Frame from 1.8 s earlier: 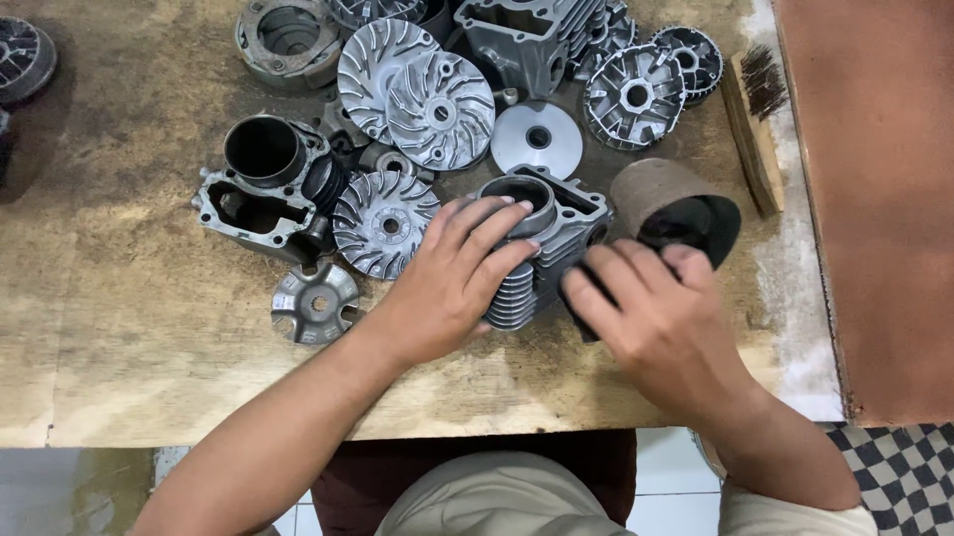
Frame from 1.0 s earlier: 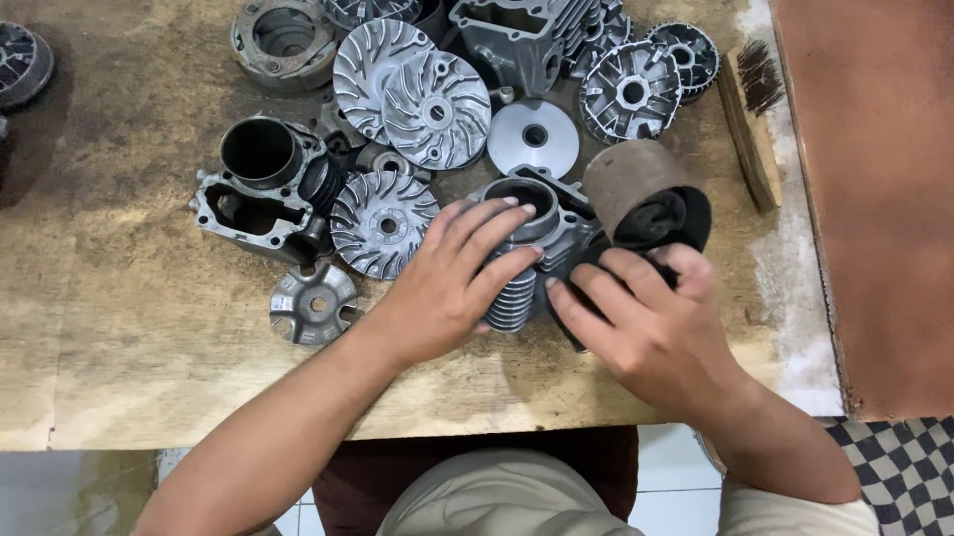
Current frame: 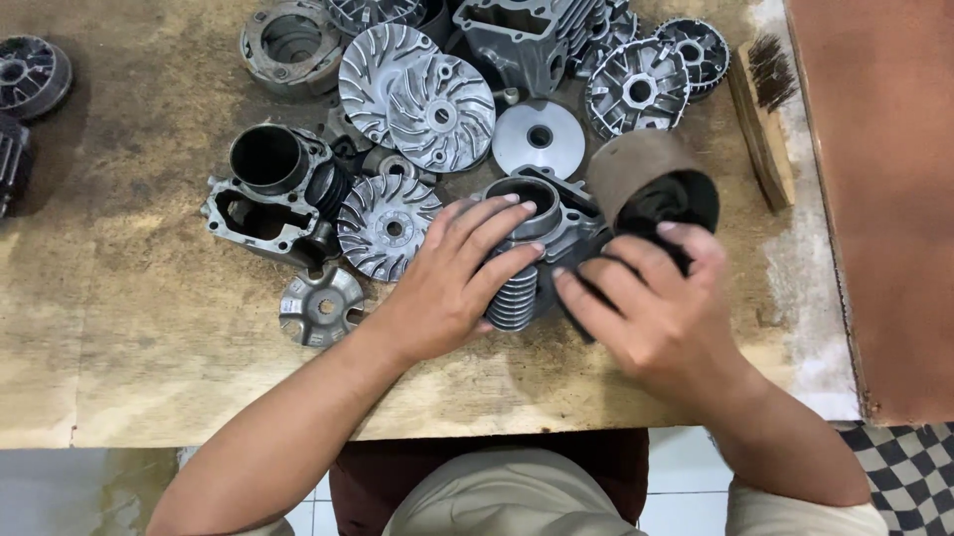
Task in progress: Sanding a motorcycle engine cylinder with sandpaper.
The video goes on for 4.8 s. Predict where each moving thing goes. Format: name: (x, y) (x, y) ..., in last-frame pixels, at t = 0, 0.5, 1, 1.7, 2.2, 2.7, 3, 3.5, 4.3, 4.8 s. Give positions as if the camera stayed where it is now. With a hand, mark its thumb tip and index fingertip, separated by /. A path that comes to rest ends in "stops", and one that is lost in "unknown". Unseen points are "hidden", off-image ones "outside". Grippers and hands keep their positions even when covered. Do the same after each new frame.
curled roll of sandpaper: (648, 205) (654, 203) (634, 217) (639, 214) (630, 232) (632, 222) (625, 230) (673, 220) (634, 236) (633, 220)
left hand: (491, 322)/(535, 245) (496, 321)/(539, 247) (513, 319)/(541, 250) (518, 313)/(534, 244) (516, 317)/(546, 252) (518, 321)/(540, 252) (518, 315)/(540, 251) (510, 317)/(534, 243) (511, 314)/(540, 249) (497, 333)/(536, 250)
right hand: (578, 286)/(560, 272) (595, 295)/(578, 272) (575, 317)/(557, 300) (585, 310)/(567, 294) (561, 337)/(542, 326) (578, 316)/(558, 315) (576, 341)/(553, 314) (610, 293)/(594, 289) (579, 335)/(562, 327) (580, 318)/(557, 294)

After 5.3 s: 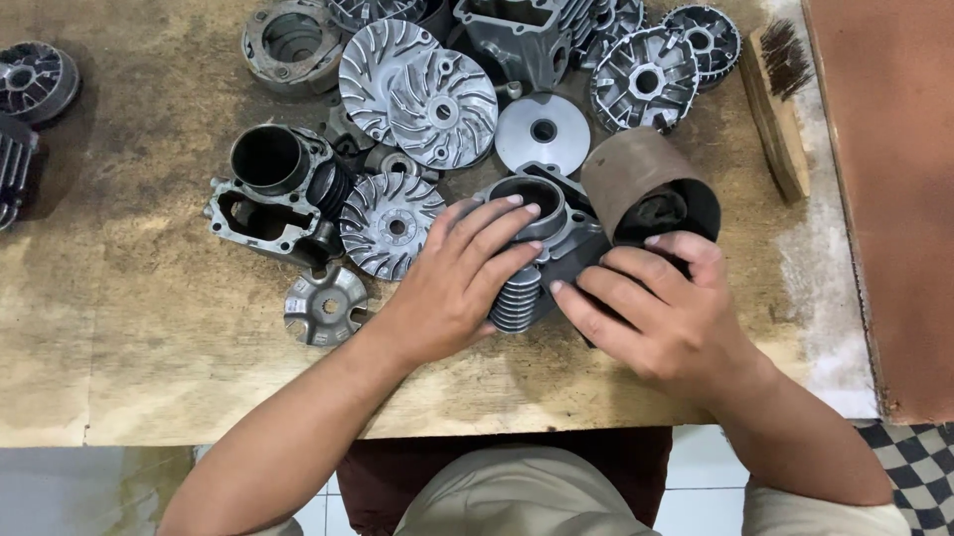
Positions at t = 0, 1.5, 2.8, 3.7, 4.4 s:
grey finned engine cylinder: (532, 246) (525, 249) (518, 249) (497, 234) (499, 232)
curled roll of sandpaper: (644, 205) (624, 222) (758, 160) (632, 173) (659, 177)
left hand: (503, 320)/(536, 243) (513, 307)/(540, 245) (500, 308)/(500, 222) (499, 284)/(468, 194) (500, 281)/(466, 192)
right hand: (583, 305)/(560, 285) (563, 330)/(542, 316) (660, 248)/(643, 233) (598, 279)/(559, 265) (600, 282)/(563, 260)

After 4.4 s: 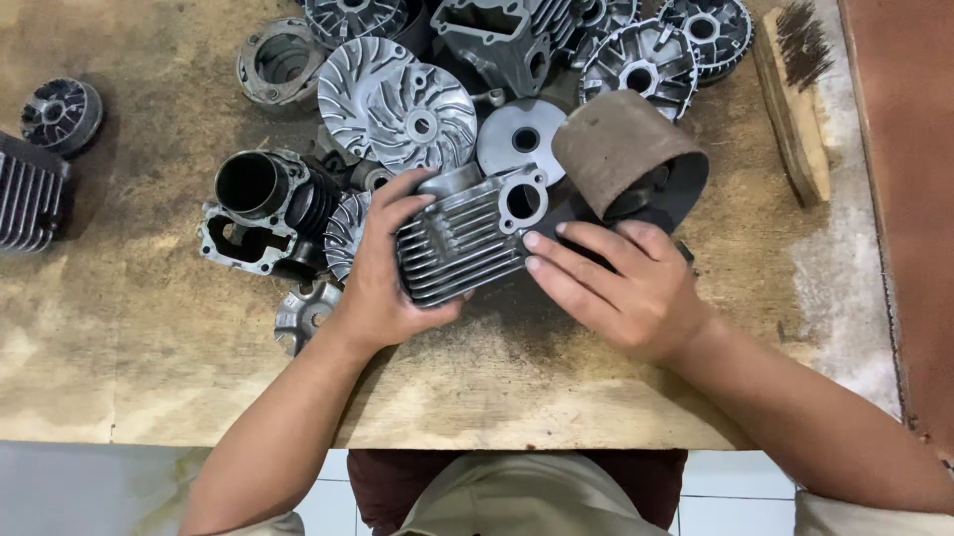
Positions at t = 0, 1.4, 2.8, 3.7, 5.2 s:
grey finned engine cylinder: (471, 235) (471, 239) (470, 244) (478, 244) (488, 251)
curled roll of sandpaper: (626, 173) (648, 198) (638, 207) (672, 162) (692, 132)
left hand: (477, 285)/(432, 196) (475, 289)/(430, 204) (470, 292)/(435, 214) (482, 298)/(445, 217) (490, 326)/(464, 225)
right hand: (563, 286)/(530, 263) (580, 257)/(554, 236) (583, 263)/(549, 245) (579, 263)/(547, 246) (564, 238)/(543, 225)

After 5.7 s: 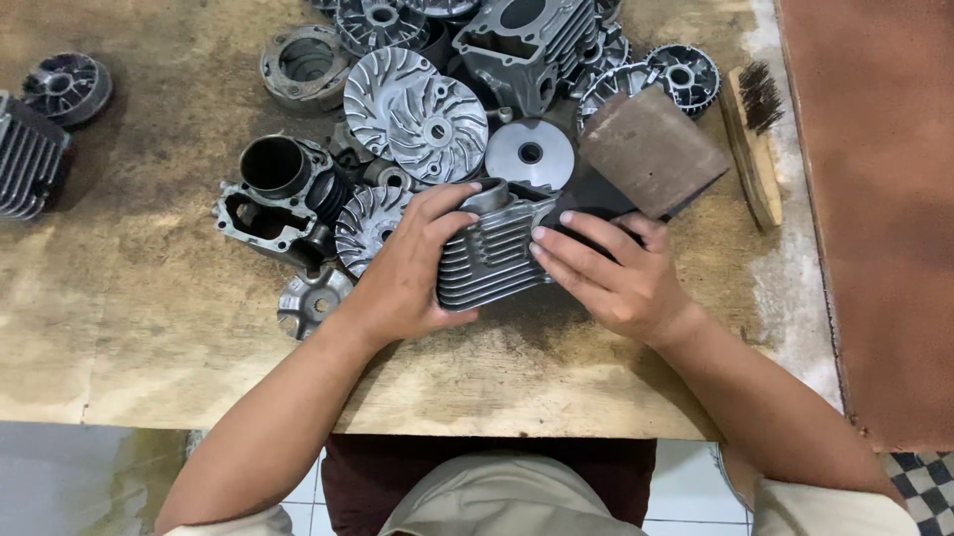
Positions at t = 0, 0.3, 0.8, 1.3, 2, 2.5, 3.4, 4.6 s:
grey finned engine cylinder: (493, 246) (495, 247) (506, 252) (517, 222) (503, 228) (485, 256) (530, 242) (500, 251)
curled roll of sandpaper: (644, 164) (651, 168) (672, 183) (669, 195) (670, 192) (644, 198) (668, 203) (667, 187)
left hand: (495, 311)/(478, 216) (492, 303)/(478, 218) (485, 307)/(480, 210) (522, 254)/(503, 156) (504, 281)/(449, 195) (494, 326)/(453, 219) (535, 292)/(514, 190) (494, 302)/(459, 227)
right hand: (548, 258)/(537, 255) (566, 260)/(544, 251) (598, 258)/(567, 239) (602, 251)/(573, 229) (611, 243)/(579, 224) (584, 288)/(546, 267) (598, 259)/(572, 247) (599, 283)/(560, 251)

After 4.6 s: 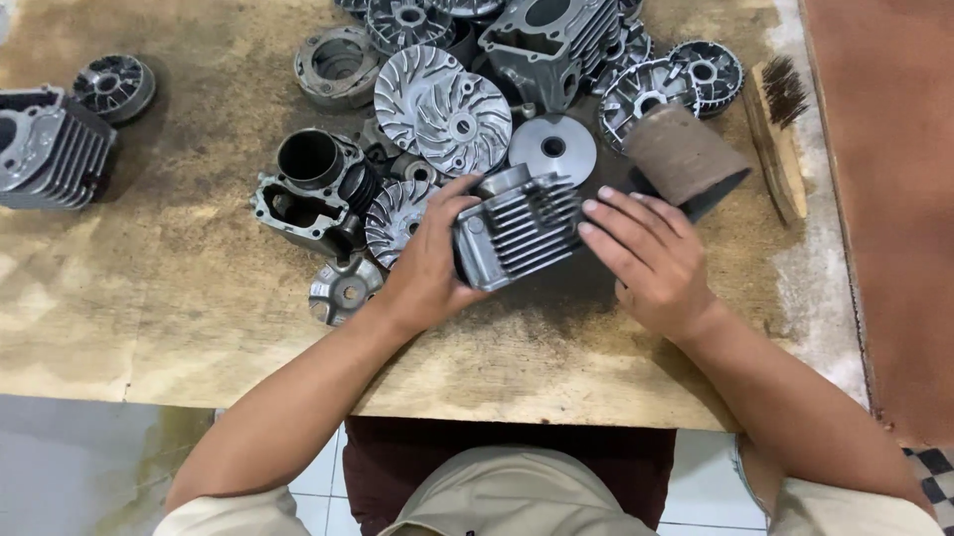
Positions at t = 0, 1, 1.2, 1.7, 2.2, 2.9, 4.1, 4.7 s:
curled roll of sandpaper: (680, 164) (699, 165) (699, 164) (616, 197) (622, 204) (620, 216) (636, 210) (643, 199)
left hand: (508, 278)/(478, 203) (501, 274)/(483, 207) (497, 270)/(482, 207) (489, 279)/(492, 216) (489, 287)/(500, 222) (488, 295)/(506, 227) (480, 294)/(502, 224) (481, 286)/(500, 225)
right hand: (613, 255)/(576, 226) (619, 257)/(601, 236) (622, 263)/(603, 242) (599, 267)/(585, 261) (579, 289)/(562, 275) (574, 302)/(552, 291) (598, 286)/(575, 282) (622, 275)/(593, 268)

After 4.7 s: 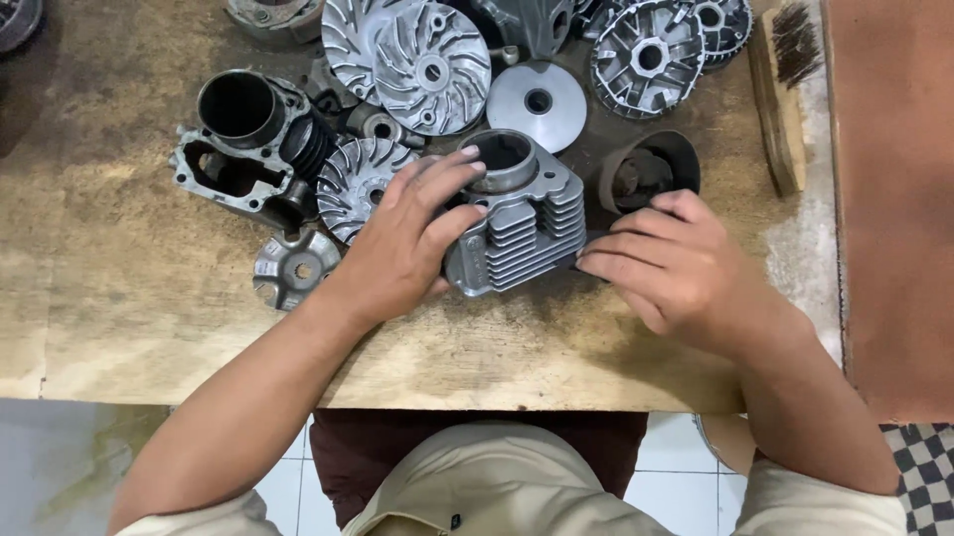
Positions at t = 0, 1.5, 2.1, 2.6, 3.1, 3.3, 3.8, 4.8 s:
curled roll of sandpaper: (648, 182) (625, 195) (633, 188) (666, 172) (624, 185) (624, 194) stops
left hand: (457, 272)/(480, 209) (454, 279)/(484, 204) (476, 257)/(477, 197) (465, 261)/(468, 192) (485, 285)/(479, 195) (494, 267)/(483, 194) (490, 252)/(481, 200) (481, 280)/(487, 196)
right hand: (619, 269)/(588, 261) (568, 282)/(561, 291) (597, 277)/(587, 277) (634, 249)/(622, 255) (577, 293)/(562, 289) (549, 307)/(539, 302) (558, 308)/(546, 298) (542, 313)/(531, 305)

